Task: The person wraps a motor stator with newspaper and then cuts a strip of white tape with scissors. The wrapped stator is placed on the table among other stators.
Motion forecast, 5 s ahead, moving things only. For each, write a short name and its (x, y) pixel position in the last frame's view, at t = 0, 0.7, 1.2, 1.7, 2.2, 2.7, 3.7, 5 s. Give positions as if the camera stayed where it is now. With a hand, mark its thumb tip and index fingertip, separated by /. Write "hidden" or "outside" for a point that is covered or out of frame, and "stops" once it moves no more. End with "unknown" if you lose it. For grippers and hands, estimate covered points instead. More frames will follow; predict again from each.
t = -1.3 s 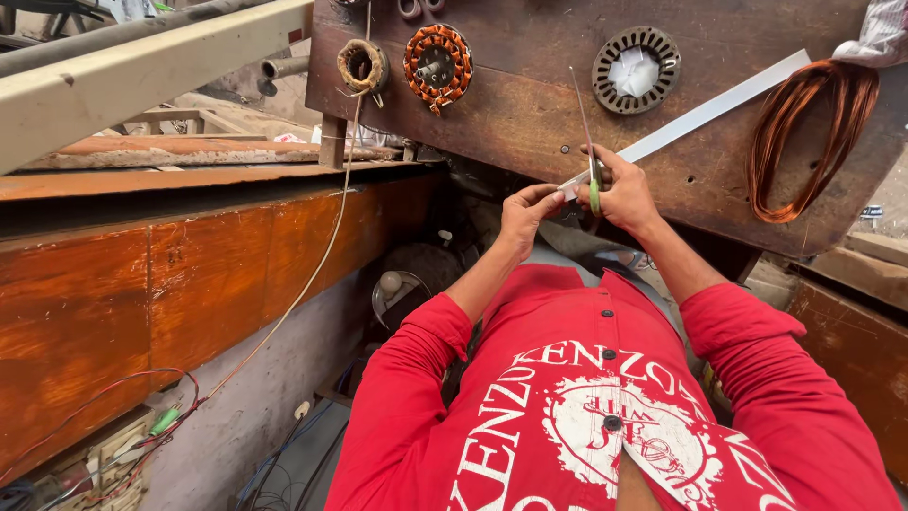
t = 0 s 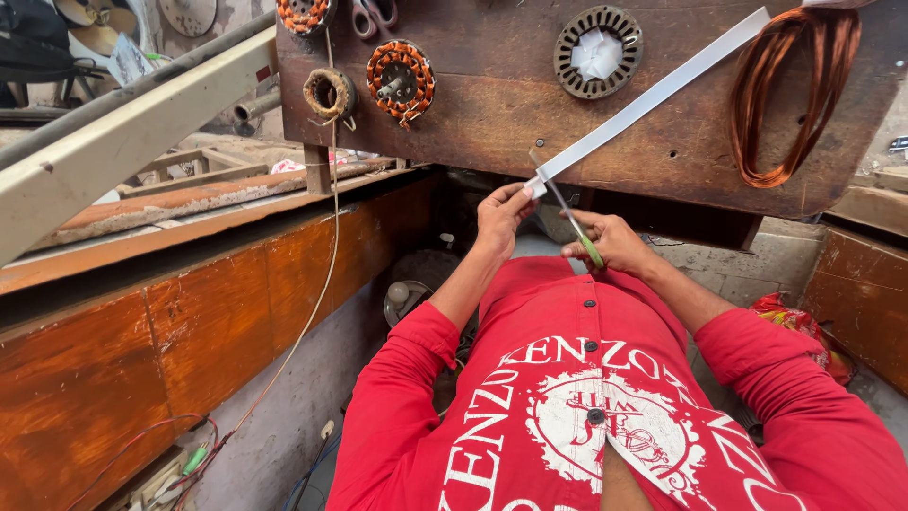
green-handled scissors: (572, 220) (665, 145) (651, 158) (587, 155) (573, 162) (614, 248) (608, 179) (579, 149)
long white tape strip: (653, 97) (630, 117) (638, 112) (654, 114) (656, 117) (668, 113) (646, 97) (646, 100)
small white template piece: (535, 187) (619, 163) (613, 178) (562, 184) (554, 189) (558, 183) (573, 209) (555, 167)
left hand: (528, 194)/(529, 189) (577, 137)/(577, 126) (539, 163)/(529, 173) (545, 193)/(544, 189) (547, 192)/(551, 182) (548, 186)/(552, 178) (563, 202)/(560, 197) (548, 173)/(551, 162)
right hand: (566, 251)/(562, 211) (628, 163)/(658, 127) (619, 175)/(644, 135) (571, 180)/(581, 136) (558, 185)/(568, 141) (609, 279)/(604, 239) (587, 212)/(597, 171) (562, 168)/(571, 121)

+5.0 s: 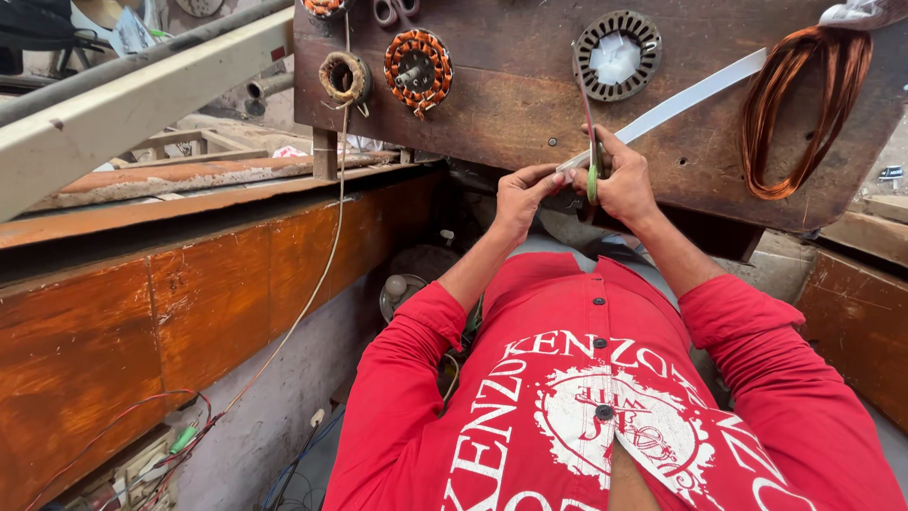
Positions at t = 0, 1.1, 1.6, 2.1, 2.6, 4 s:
green-handled scissors: (592, 156) (588, 214) (670, 150) (663, 158) (630, 166) (613, 240)
long white tape strip: (664, 111) (657, 109) (649, 105) (644, 99) (632, 115) (656, 122)
small white template piece: (566, 172) (555, 172) (627, 167) (623, 178) (600, 182) (561, 165)
small white tape cutting: hidden hidden (589, 107) (589, 65) (589, 65) hidden
left hand: (559, 177)/(562, 167) (547, 174)/(549, 169) (575, 118)/(566, 109) (563, 171)/(550, 161) (559, 181)/(546, 164) (551, 167)/(554, 161)
right hand: (573, 174)/(586, 126) (581, 245)/(576, 206) (632, 173)/(655, 137) (628, 179)/(648, 141) (608, 185)/(622, 144) (601, 265)/(598, 227)

